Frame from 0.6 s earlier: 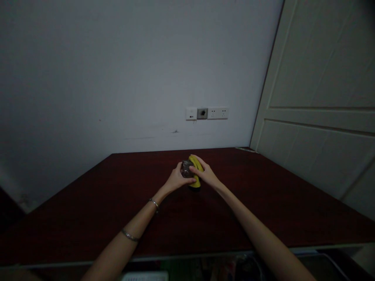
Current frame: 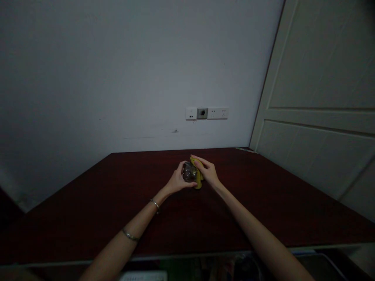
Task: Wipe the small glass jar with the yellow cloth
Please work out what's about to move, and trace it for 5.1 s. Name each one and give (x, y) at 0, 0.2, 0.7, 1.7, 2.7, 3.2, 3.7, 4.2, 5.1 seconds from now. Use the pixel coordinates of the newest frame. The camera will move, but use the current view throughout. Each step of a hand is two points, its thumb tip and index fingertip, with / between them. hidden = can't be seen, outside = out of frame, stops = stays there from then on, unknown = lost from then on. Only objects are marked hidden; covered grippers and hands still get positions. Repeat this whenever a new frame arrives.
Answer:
yellow cloth: (198, 173) (197, 173) (192, 168) (192, 166) (192, 168) (196, 173) (191, 167) (192, 168) (196, 172)
left hand: (196, 185)/(189, 163) (196, 183)/(188, 161) (194, 183)/(187, 160) (194, 180)/(188, 159) (194, 178)/(189, 163) (196, 179)/(192, 165) (193, 179)/(188, 165) (194, 182)/(191, 166) (193, 173)/(192, 179)
right hand: (195, 162)/(192, 157) (194, 166)/(191, 160) (189, 171)/(185, 165) (188, 169)/(184, 162) (189, 172)/(186, 166) (192, 170)/(189, 163) (187, 171)/(182, 166) (189, 170)/(185, 165) (189, 180)/(193, 156)

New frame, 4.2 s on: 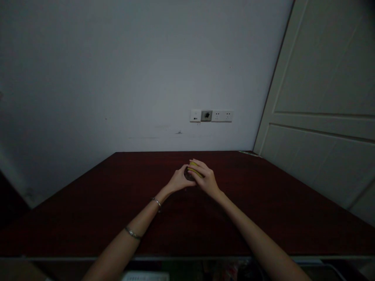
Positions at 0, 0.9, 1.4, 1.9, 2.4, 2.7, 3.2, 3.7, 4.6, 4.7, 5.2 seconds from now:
yellow cloth: (195, 169) (199, 174) (201, 174) (199, 175) (199, 176) (200, 176) (200, 178) (201, 177) (197, 172) stops
left hand: (196, 183)/(193, 167) (195, 175)/(194, 181) (190, 185)/(193, 165) (194, 186)/(192, 170) (195, 187)/(192, 168) (196, 188)/(193, 168) (195, 190)/(192, 168) (196, 189)/(192, 168) (196, 183)/(191, 171) (196, 182)/(190, 171) (196, 180)/(191, 168)
right hand: (192, 172)/(188, 166) (191, 182)/(196, 158) (194, 173)/(198, 157) (192, 173)/(195, 159) (196, 170)/(191, 164) (196, 171)/(191, 167) (194, 167)/(191, 165) (195, 168)/(191, 165) (193, 173)/(190, 168) (194, 171)/(190, 165) (195, 169)/(191, 163)

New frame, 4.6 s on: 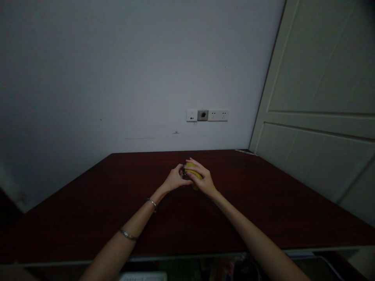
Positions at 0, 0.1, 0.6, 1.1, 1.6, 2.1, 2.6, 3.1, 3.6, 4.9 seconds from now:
left hand: (193, 183)/(187, 171) (193, 182)/(186, 171) (192, 180)/(188, 168) (191, 182)/(187, 167) (191, 183)/(187, 166) (193, 179)/(189, 170) (193, 177)/(190, 169) (191, 175)/(191, 173) (187, 178)/(191, 172) (194, 186)/(191, 165)
right hand: (190, 173)/(186, 168) (190, 170)/(187, 165) (192, 169)/(187, 163) (189, 176)/(182, 172) (190, 171)/(185, 167) (192, 167)/(188, 162) (192, 169)/(188, 165) (192, 175)/(191, 158) (190, 173)/(192, 158) (195, 163)/(192, 159)

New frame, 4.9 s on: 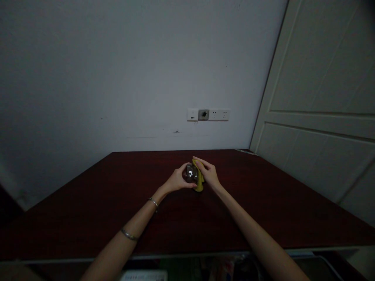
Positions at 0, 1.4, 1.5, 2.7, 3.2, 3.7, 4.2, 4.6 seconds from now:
yellow cloth: (199, 175) (193, 172) (191, 171) (194, 175) (194, 176) (196, 175) (192, 172) (194, 169)
left hand: (195, 185)/(192, 164) (190, 186)/(191, 166) (190, 185)/(190, 167) (193, 180)/(191, 169) stops
right hand: (196, 163)/(193, 158) (188, 171)/(183, 166) (187, 174)/(182, 169) (191, 167)/(187, 162) (191, 168)/(187, 162) (192, 171)/(188, 164) (189, 175)/(183, 172) (189, 170)/(184, 165)

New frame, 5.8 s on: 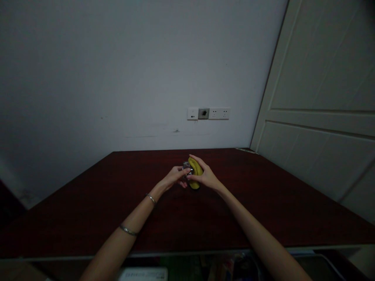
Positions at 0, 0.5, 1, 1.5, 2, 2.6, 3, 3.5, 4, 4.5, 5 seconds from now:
left hand: (190, 169)/(190, 173) (190, 181)/(184, 156) (193, 185)/(189, 163) (194, 183)/(188, 160) (192, 181)/(186, 159) (193, 183)/(189, 160) stops
right hand: (189, 177)/(190, 155) (192, 166)/(195, 154) (189, 168)/(192, 156) (191, 167)/(187, 162) (189, 170)/(185, 165) (191, 169)/(186, 164) (191, 164)/(187, 159) (189, 167)/(185, 161) (191, 167)/(187, 162) (191, 165)/(187, 161) (188, 169)/(183, 164)

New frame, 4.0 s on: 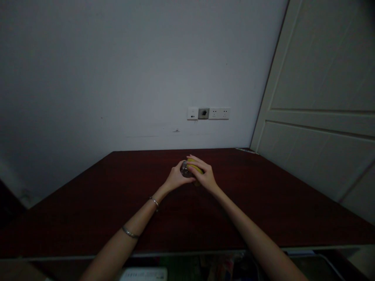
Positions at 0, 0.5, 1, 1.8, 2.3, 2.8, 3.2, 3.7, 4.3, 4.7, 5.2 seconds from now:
small glass jar: (186, 169) (187, 170) (188, 173) (186, 171) (185, 169) (186, 167) (187, 168) (186, 173) (183, 175) stops
yellow cloth: (195, 168) (195, 172) (193, 169) (189, 169) (191, 168) (195, 174) (198, 176) (199, 174) (189, 167) (189, 168) (196, 175)
left hand: (195, 180)/(189, 161) (194, 179)/(189, 164) (193, 182)/(190, 162) (192, 179)/(190, 166) (193, 178)/(190, 164) (194, 177)/(191, 164) (188, 168)/(192, 165) (179, 161)/(192, 170) (180, 161)/(191, 174) (180, 162)/(190, 176) (179, 162)/(190, 180)
right hand: (191, 167)/(187, 163) (191, 166)/(187, 161) (189, 170)/(184, 165) (187, 173)/(181, 169) (189, 173)/(184, 169) (193, 167)/(190, 162) (199, 161)/(196, 157) (199, 160)/(197, 155) (187, 176)/(184, 163) (190, 172)/(183, 164) (193, 172)/(187, 164)

